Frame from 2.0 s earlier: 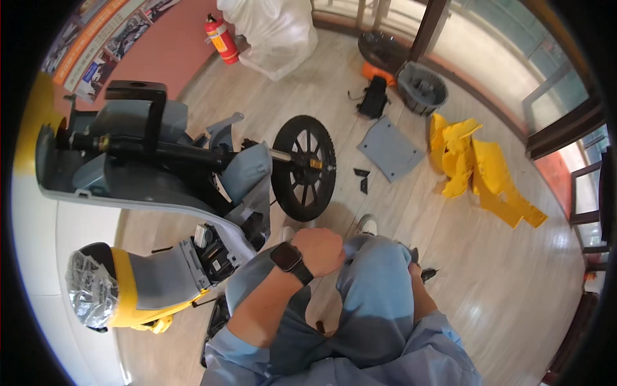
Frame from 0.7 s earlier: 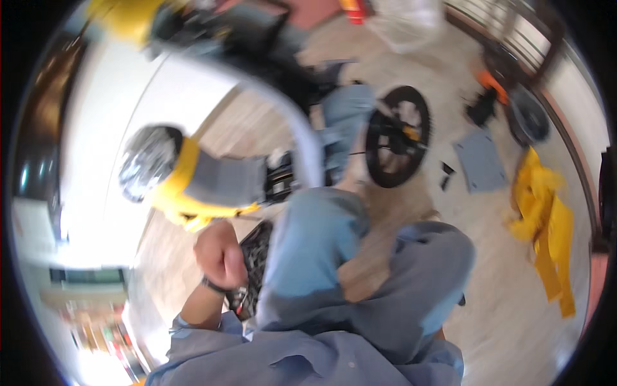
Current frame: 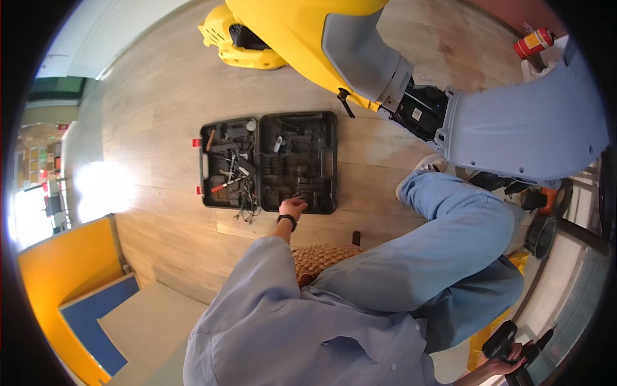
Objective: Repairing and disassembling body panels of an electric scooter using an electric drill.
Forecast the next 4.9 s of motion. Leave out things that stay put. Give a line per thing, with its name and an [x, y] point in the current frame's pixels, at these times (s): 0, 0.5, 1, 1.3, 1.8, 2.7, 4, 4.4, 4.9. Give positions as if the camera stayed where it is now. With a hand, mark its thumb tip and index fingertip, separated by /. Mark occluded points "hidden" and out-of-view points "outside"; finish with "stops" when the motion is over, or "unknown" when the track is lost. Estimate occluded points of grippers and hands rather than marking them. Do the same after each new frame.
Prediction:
black cordless drill: [523, 354] [511, 336] [508, 338] [508, 333] [508, 321] [552, 287] [570, 283] [573, 271] [565, 254]
small dark screw: hidden hidden hidden hidden [369, 193] [526, 199] [541, 203] [528, 190] [527, 180]
left hand: [306, 204]/[302, 202] [326, 202]/[321, 202] [327, 206]/[326, 202] [322, 203]/[319, 201] [366, 197]/[360, 190] [525, 198]/[526, 194] [542, 202]/[541, 199] [524, 193]/[526, 187] [526, 180]/[526, 181]
right hand: [521, 360]/[527, 346] [514, 341]/[516, 323] [510, 345]/[514, 325] [511, 339]/[514, 321] [509, 332]/[514, 312] [543, 280]/[549, 257] [544, 266]/[541, 256] [547, 262]/[542, 255] [540, 261]/[533, 247]

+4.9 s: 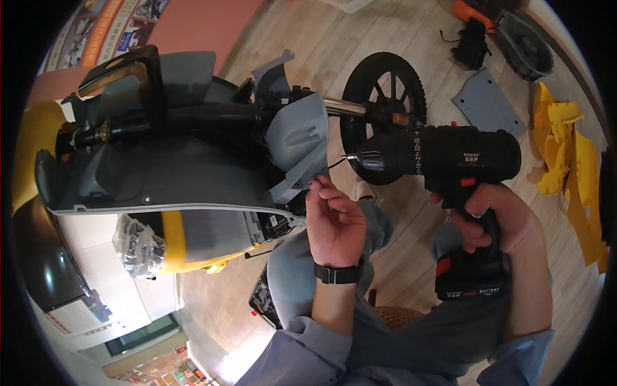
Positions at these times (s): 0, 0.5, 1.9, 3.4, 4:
black cordless drill: [461, 176] [435, 180] [422, 175] [561, 192] [567, 182]
left hand: [310, 185]/[315, 182] [300, 184]/[305, 182] [298, 189]/[302, 179] [442, 158]/[439, 156] [432, 143]/[431, 143]
right hand: [476, 204]/[442, 200] [446, 209]/[417, 206] [429, 206]/[408, 204] [549, 203]/[544, 213] [554, 207]/[543, 194]

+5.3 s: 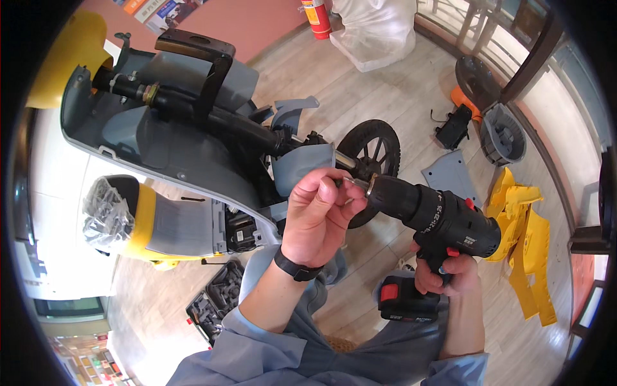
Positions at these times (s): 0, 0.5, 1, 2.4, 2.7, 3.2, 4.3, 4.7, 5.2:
black cordless drill: [443, 236] [441, 253] [439, 256] [396, 218] [388, 214] [383, 213] [380, 206] stops
small dark screw: [340, 181] [338, 193] [330, 194] hidden hidden hidden hidden hidden hidden
left hand: [318, 182]/[338, 175] [322, 196]/[334, 185] [315, 201]/[327, 181] [298, 221]/[239, 200] [292, 217]/[238, 199] stops
right hand: [452, 269]/[413, 246] [436, 287]/[415, 259] [435, 291]/[410, 256] [403, 232]/[383, 234] [394, 229]/[378, 233] [387, 228]/[372, 231] stops

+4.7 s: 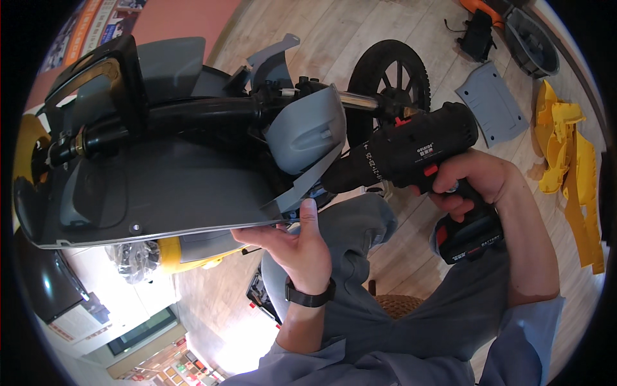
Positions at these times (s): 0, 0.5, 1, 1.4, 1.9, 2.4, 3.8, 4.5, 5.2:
black cordless drill: [424, 162] [422, 163] [421, 159] [414, 147] [417, 149] [418, 149] [538, 241] [542, 214] [592, 212]
left hand: [308, 200]/[237, 206] [307, 200]/[239, 205] [308, 200]/[238, 205] [309, 199]/[238, 204] [309, 197]/[238, 202] [308, 200]/[238, 199] [320, 189]/[275, 186] [299, 258]/[298, 254] [343, 283]/[342, 280]
right hand: [441, 185]/[421, 194] [441, 189]/[417, 195] [440, 186]/[418, 193] [435, 174]/[415, 178] [436, 179]/[416, 178] [442, 182]/[416, 182] [547, 245]/[529, 222] [550, 212]/[532, 193] [598, 216]/[587, 197]

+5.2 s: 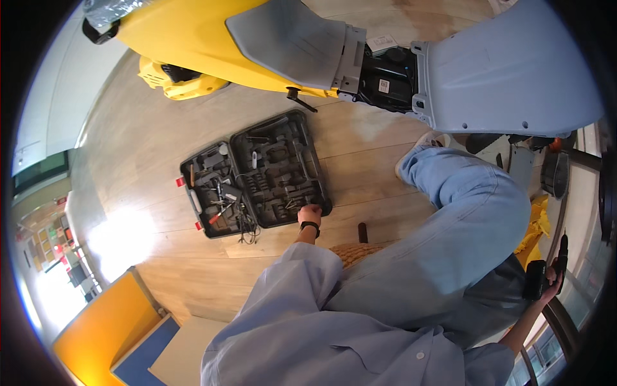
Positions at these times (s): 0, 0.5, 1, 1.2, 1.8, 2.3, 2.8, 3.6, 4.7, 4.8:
black cordless drill: [556, 267] [558, 282] [563, 274] [561, 275] [561, 268] [556, 275] [569, 253] [560, 252] [554, 247] [555, 246]
small dark screw: hidden hidden hidden hidden hidden [497, 215] [581, 206] [577, 196] [576, 186] [577, 187]
left hand: [320, 210]/[318, 206] [325, 206]/[321, 203] [319, 210]/[314, 208] [316, 206]/[314, 206] [313, 200]/[313, 199] [488, 207]/[495, 207] [577, 197]/[581, 196] [577, 194]/[578, 188] [578, 183]/[576, 178] [579, 183]/[577, 177]
right hand: [559, 271]/[557, 258] [562, 286]/[560, 272] [566, 278]/[563, 264] [566, 277]/[563, 263] [566, 273]/[563, 260] [554, 294]/[550, 265] [563, 272]/[560, 250] [555, 270]/[550, 246] [547, 264]/[545, 235] [547, 262]/[547, 234]

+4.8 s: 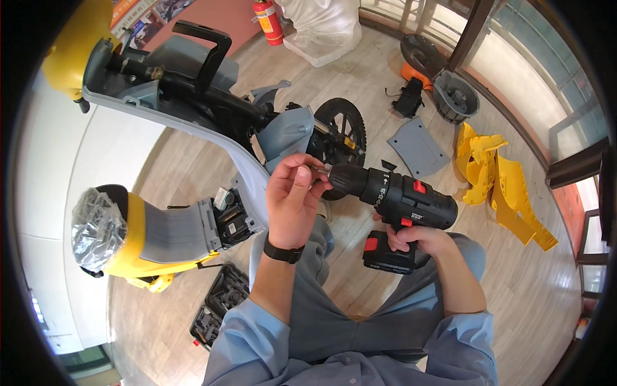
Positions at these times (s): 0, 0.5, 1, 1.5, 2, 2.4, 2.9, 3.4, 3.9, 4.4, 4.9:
black cordless drill: [403, 210] [409, 187] [389, 147] [369, 159] [356, 164] [362, 177] [349, 178] [344, 177] stops
small dark screw: [315, 168] [322, 144] [314, 140] [308, 174] [301, 176] [304, 186] [291, 185] hidden hidden hidden hidden
left hand: [301, 169]/[309, 160] [304, 179]/[324, 180] [273, 198]/[267, 198] [298, 211]/[296, 210] [318, 220]/[314, 217] [356, 212]/[353, 210] [370, 216]/[372, 210] [367, 215]/[367, 208] stops
right hand: [399, 239]/[377, 216] [417, 212]/[385, 198] [402, 157]/[377, 164] [376, 171]/[363, 180] [363, 174]/[351, 184] [368, 184]/[357, 195] [354, 186]/[342, 197] [350, 185]/[338, 197] stops

